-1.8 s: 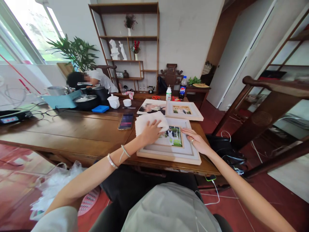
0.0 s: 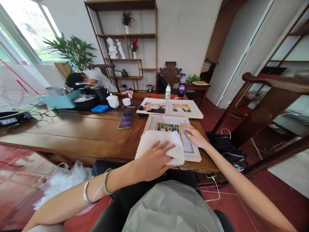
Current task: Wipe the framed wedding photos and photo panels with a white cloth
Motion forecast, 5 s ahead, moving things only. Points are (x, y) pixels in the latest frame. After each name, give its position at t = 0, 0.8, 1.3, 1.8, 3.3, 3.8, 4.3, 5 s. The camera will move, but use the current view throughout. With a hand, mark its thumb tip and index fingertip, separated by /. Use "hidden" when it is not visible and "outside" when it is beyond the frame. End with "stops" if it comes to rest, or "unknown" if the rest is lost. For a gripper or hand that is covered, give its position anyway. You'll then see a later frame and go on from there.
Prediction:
white cleaning cloth: (160, 147) (155, 130) (157, 124) (156, 134) (163, 122) (170, 116) (148, 126) (166, 143)
left hand: (171, 164)/(171, 160) (165, 140)/(164, 140) (160, 135)/(162, 132) (158, 147)/(161, 145) (169, 132)/(173, 128) (170, 124)/(175, 125) (152, 135)/(159, 132) (173, 157)/(177, 153)

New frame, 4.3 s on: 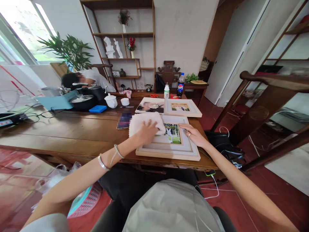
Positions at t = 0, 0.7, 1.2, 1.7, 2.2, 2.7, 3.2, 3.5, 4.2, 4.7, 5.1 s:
white cleaning cloth: (147, 125) (165, 142) (143, 134) (149, 124) (149, 134) (153, 123) (154, 135) (154, 117) (150, 131) (149, 127) (155, 133)
left hand: (151, 134)/(158, 131) (173, 156)/(176, 152) (147, 145)/(153, 142) (155, 131)/(159, 129) (155, 146)/(158, 142) (158, 133)/(161, 129) (163, 146)/(165, 141) (164, 126)/(164, 122) (158, 142)/(161, 137) (159, 137)/(159, 134) (164, 146)/(166, 143)

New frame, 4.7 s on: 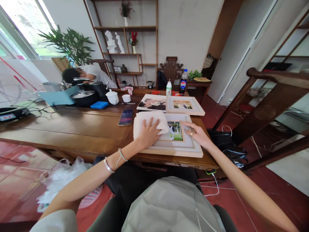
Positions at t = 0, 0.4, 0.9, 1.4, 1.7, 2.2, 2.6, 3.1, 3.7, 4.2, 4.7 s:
white cleaning cloth: (151, 124) (156, 131) (154, 125) (161, 140) (162, 133) (176, 115) (157, 115) (153, 135) (154, 115) (152, 141) (172, 140)
left hand: (160, 135)/(161, 131) (166, 144)/(167, 140) (163, 134)/(164, 130) (171, 153)/(171, 150) (171, 146)/(171, 141) (176, 123)/(184, 123) (158, 121)/(165, 122) (156, 147)/(162, 146) (162, 125)/(163, 122) (161, 157)/(161, 154) (186, 154)/(182, 150)

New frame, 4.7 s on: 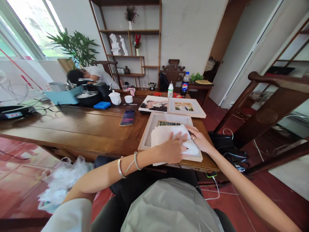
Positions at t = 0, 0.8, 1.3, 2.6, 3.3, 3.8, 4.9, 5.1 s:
white cleaning cloth: (173, 142) (149, 129) (155, 124) (166, 139) (167, 138) (167, 130) (144, 123) (153, 141)
left hand: (187, 156)/(182, 152) (157, 140)/(157, 138) (163, 134)/(164, 133) (178, 153)/(177, 149) (176, 151)/(177, 150) (173, 141)/(177, 138) (147, 127)/(153, 128) (154, 153)/(159, 153)

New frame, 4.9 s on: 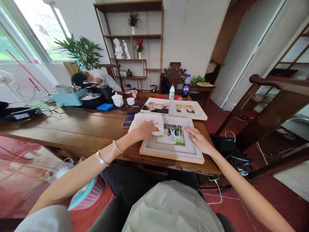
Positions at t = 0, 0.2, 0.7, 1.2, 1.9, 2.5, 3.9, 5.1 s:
white cleaning cloth: (146, 124) (155, 143) (157, 120) (158, 143) (157, 120) (160, 131) (176, 120) (178, 146)
left hand: (149, 129)/(155, 130) (155, 154)/(160, 155) (162, 129)/(164, 125) (161, 156)/(162, 154) (162, 129)/(166, 126) (167, 142)/(172, 137) (177, 129)/(185, 127) (189, 160)/(189, 155)

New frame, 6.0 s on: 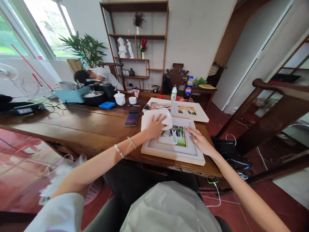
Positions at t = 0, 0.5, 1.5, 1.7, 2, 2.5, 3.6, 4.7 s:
white cleaning cloth: (156, 121) (156, 133) (158, 131) (163, 148) (164, 128) (168, 131) (178, 119) (163, 137)
left hand: (162, 130)/(164, 127) (164, 146)/(166, 142) (164, 141)/(168, 137) (168, 160)/(170, 158) (171, 138)/(172, 134) (174, 142)/(175, 140) (181, 127)/(186, 127) (168, 149)/(173, 146)

